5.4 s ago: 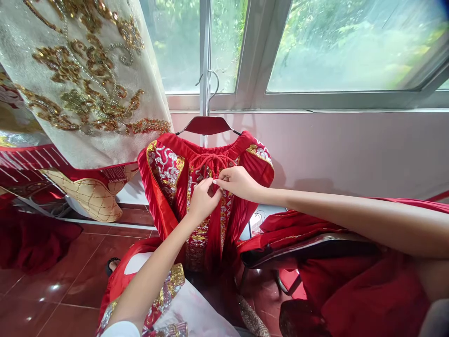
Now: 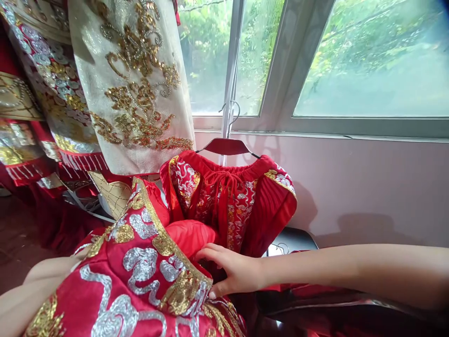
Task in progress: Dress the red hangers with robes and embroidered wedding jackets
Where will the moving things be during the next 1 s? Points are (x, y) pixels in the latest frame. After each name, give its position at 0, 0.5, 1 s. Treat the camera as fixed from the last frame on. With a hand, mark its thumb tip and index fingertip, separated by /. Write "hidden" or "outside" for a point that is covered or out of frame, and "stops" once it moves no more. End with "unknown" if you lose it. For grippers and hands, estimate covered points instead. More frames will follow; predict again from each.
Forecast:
red wedding jacket with gold and silver embroidery: (140, 276) (137, 272) (188, 252)
right hand: (211, 307)/(193, 265) (207, 266)/(209, 266) (211, 204)/(214, 211)

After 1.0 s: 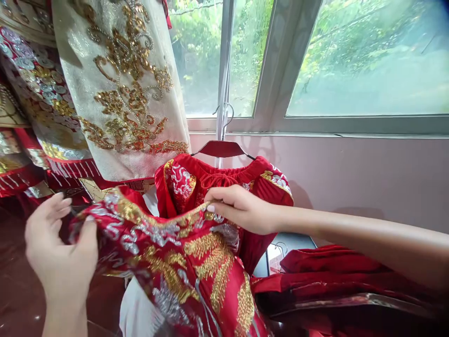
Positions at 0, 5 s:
red wedding jacket with gold and silver embroidery: (186, 262) (182, 210)
left hand: (94, 217)/(57, 197) (203, 161)/(203, 159)
right hand: (208, 209)/(212, 217) (232, 164)/(231, 175)

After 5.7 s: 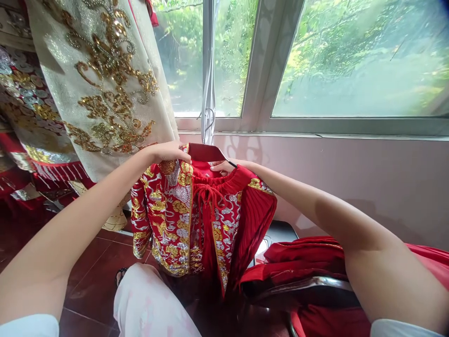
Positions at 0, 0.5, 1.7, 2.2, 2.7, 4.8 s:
red wedding jacket with gold and silver embroidery: (168, 211) (176, 211) (174, 196) (177, 194) (179, 188) (187, 188)
left hand: (191, 164)/(188, 161) (210, 150)/(208, 134) (225, 138)/(222, 146) (225, 139)/(222, 147) (232, 138)/(233, 135) (255, 166)/(248, 161)
right hand: (211, 172)/(212, 174) (221, 134)/(226, 144) (234, 162)/(233, 165) unknown

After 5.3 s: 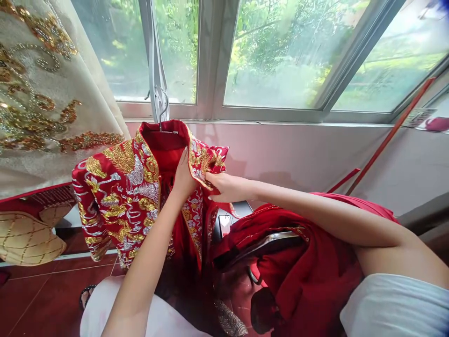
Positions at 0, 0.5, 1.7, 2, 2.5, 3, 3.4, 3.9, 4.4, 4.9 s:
red wedding jacket with gold and silver embroidery: (144, 192) (148, 192) (159, 190) (158, 189) (162, 189) (161, 191) (161, 189) (161, 193) (164, 190) (153, 195)
left hand: (206, 165)/(207, 157) (198, 169)/(198, 165) (192, 172)/(188, 165) (218, 164)/(213, 152) (217, 176)/(206, 163) (219, 180)/(207, 163) (220, 184)/(207, 166) (223, 191)/(208, 165) (216, 171)/(210, 161) (202, 164)/(207, 156)
right hand: (213, 196)/(211, 188) (222, 170)/(215, 171) unknown

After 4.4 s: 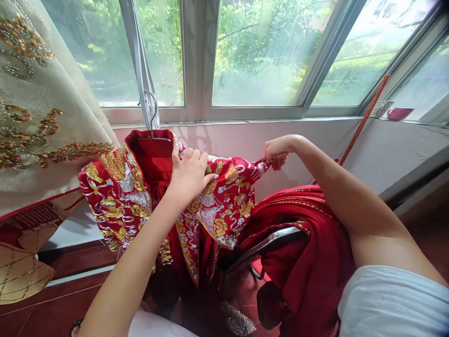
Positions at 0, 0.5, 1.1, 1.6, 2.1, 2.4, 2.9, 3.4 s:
red wedding jacket with gold and silver embroidery: (161, 198) (151, 205) (147, 205) (149, 206) (163, 208) (165, 210) (165, 212) (167, 222)
left hand: (215, 173)/(207, 163) (198, 167)/(203, 159) (194, 170)/(195, 147) (179, 183)/(178, 182) (166, 182)/(167, 184) (165, 197)/(157, 189) (162, 202)/(139, 199) (148, 218)/(129, 209)
right hand: (265, 163)/(267, 163) (246, 169)/(245, 168) (218, 190)/(205, 180) (216, 210)/(205, 203) (226, 198)/(220, 192) (199, 183)/(192, 162) (196, 179)/(194, 177) (185, 192)/(163, 185)

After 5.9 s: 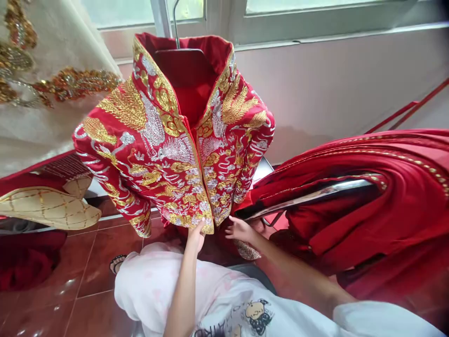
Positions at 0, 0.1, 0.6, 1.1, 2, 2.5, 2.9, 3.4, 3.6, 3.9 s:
left hand: (204, 218)/(199, 212) (206, 219)/(200, 213) (206, 216)/(201, 209) (209, 214)/(203, 207) (211, 215)/(205, 207) stops

